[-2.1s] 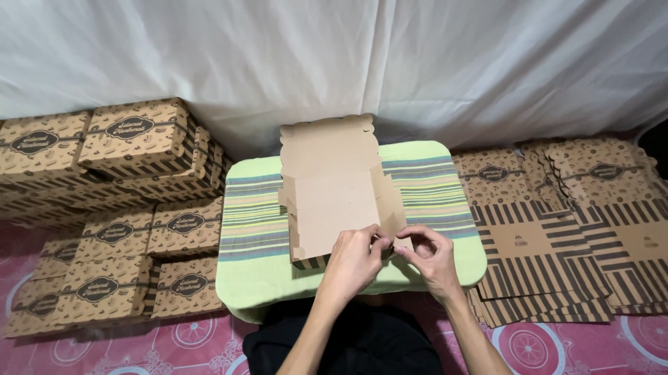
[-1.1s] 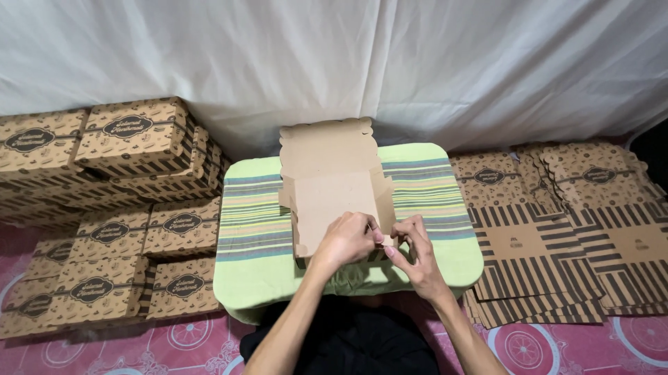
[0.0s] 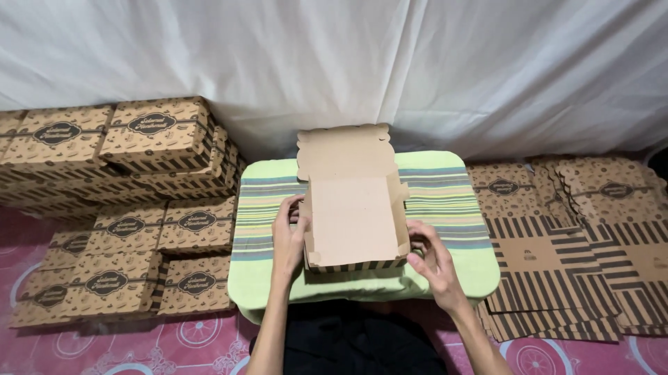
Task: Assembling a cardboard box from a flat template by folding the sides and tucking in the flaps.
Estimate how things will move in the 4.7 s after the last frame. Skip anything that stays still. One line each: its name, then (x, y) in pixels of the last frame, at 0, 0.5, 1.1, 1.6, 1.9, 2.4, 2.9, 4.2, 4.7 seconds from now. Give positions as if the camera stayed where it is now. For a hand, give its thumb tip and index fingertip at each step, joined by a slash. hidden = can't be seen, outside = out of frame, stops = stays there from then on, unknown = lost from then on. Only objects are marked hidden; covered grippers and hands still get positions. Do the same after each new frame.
left hand: (306, 221)/(304, 198) (308, 227)/(312, 191) (306, 214)/(307, 191) (307, 210)/(306, 195) (307, 206)/(312, 201) (310, 207)/(314, 203) (309, 212)/(307, 200) (311, 214)/(293, 193) (319, 218)/(292, 185)
right hand: (407, 261)/(404, 226) (389, 224)/(397, 180) (391, 223)/(386, 193) (392, 219)/(392, 196) (395, 212)/(400, 181) (321, 207)/(310, 204) (316, 208)/(305, 204) (319, 212)/(302, 200) (320, 205)/(320, 214)

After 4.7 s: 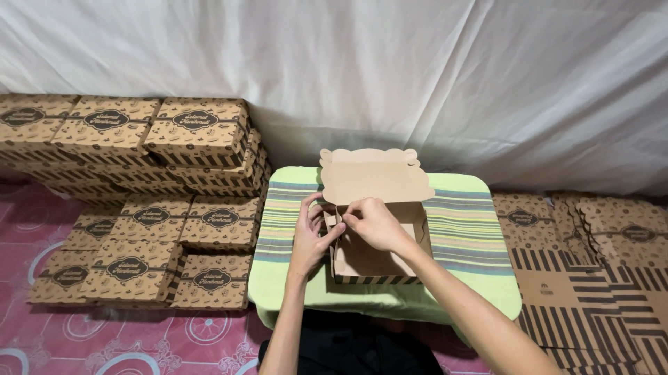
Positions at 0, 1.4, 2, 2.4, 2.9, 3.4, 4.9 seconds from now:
left hand: (346, 229)/(323, 194) (332, 217)/(324, 199) (333, 220)/(325, 202) (357, 206)/(354, 195) (414, 223)/(416, 219) (417, 227)/(419, 225) (421, 233)/(422, 229)
right hand: (348, 217)/(346, 225) (382, 209)/(377, 212) (426, 221)/(427, 212) (431, 221)/(425, 214) (435, 222)/(426, 221) (431, 222)/(424, 219) (429, 222)/(429, 217)

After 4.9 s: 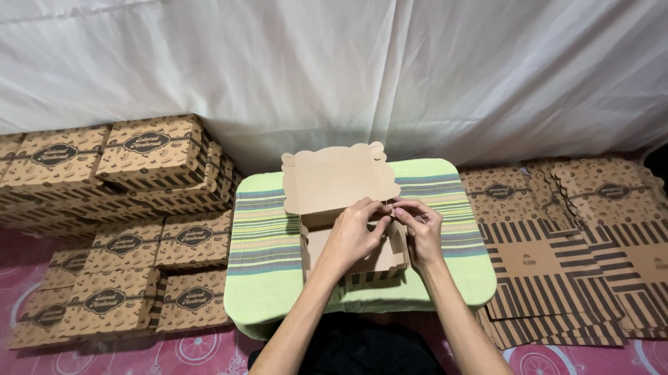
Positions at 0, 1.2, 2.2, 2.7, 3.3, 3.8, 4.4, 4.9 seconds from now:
brown striped cardboard box with scalloped lid: (345, 215) (346, 214) (345, 215) (347, 216) (347, 214) (350, 212) (352, 211) (358, 208)
left hand: (385, 220)/(388, 216) (380, 220)/(384, 216) (385, 218)/(392, 205) (385, 212)/(388, 189) (382, 214)/(375, 175) (382, 212)/(381, 182) (381, 219)/(374, 171) (340, 197)/(329, 176)
right hand: (395, 208)/(395, 202) (389, 221)/(392, 210) (388, 218)/(390, 209) (395, 211)/(404, 191) (388, 213)/(382, 205) (387, 217)/(386, 210) (404, 211)/(394, 218) (403, 209)/(396, 223)

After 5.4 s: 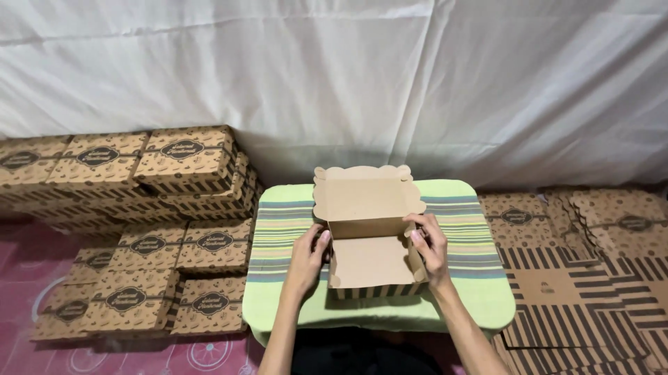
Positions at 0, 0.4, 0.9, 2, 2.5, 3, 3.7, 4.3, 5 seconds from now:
brown striped cardboard box with scalloped lid: (371, 231) (366, 233) (372, 231) (356, 231) (361, 224) (382, 232) (360, 226) (359, 227) (361, 231)
left hand: (327, 231)/(334, 230) (317, 223)/(304, 211) (320, 234)/(326, 226) (277, 230)/(285, 228) (357, 263)/(320, 215) (326, 232)/(328, 213) (319, 236)/(301, 205) (312, 225)/(304, 206) (358, 291)/(345, 261)
right hand: (412, 231)/(402, 221) (426, 218)/(402, 209) (410, 225)/(406, 223) (380, 242)/(389, 233) (384, 249)/(388, 231) (356, 270)/(357, 259) (428, 244)/(427, 229) (404, 271)/(396, 255) (397, 278)/(392, 257)

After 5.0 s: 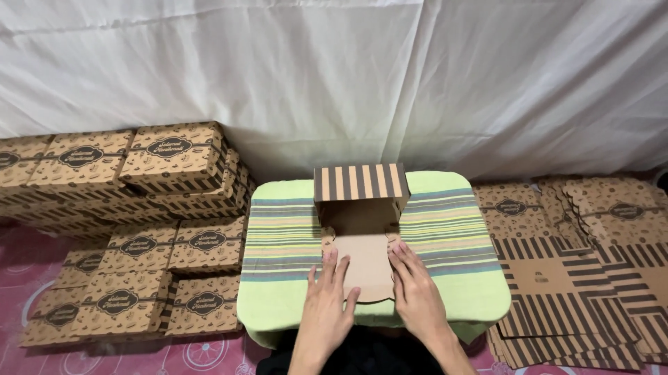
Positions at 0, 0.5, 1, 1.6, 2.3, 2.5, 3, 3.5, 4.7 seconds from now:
left hand: (357, 289)/(344, 259) (336, 296)/(329, 260) (351, 290)/(343, 264) (395, 297)/(365, 251) (403, 289)/(394, 253) (399, 290)/(392, 253) (398, 291)/(392, 253) (408, 298)/(378, 239) (307, 297)/(327, 263)
right hand: (396, 276)/(392, 255) (403, 284)/(393, 266) (405, 290)/(394, 266) (406, 288)/(396, 268) (403, 291)/(401, 258) (403, 271)/(400, 239) (397, 259)/(393, 228) (397, 262)/(392, 232) (414, 269)/(407, 269)

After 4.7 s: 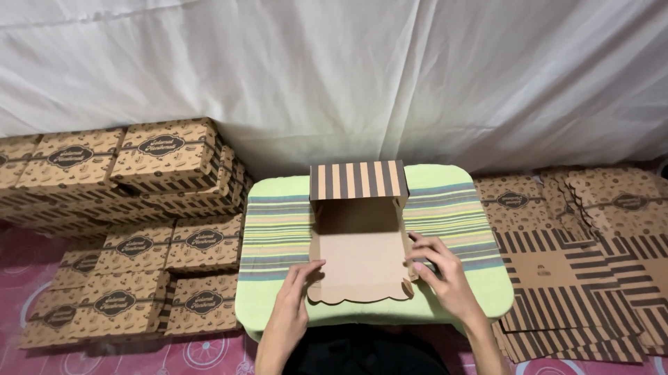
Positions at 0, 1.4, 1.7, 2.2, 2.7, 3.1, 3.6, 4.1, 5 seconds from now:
left hand: (303, 295)/(323, 261) (320, 296)/(311, 264) (324, 290)/(316, 267) (322, 290)/(314, 266) (325, 284)/(319, 257) (326, 280)/(315, 249) (319, 269)/(309, 243) stops
right hand: (412, 265)/(405, 265) (406, 294)/(404, 266) (406, 283)/(403, 261) (406, 281)/(403, 261) (408, 279)/(409, 259) (398, 289)/(392, 273) (330, 284)/(325, 267) (324, 284)/(320, 264) (325, 284)/(322, 266)

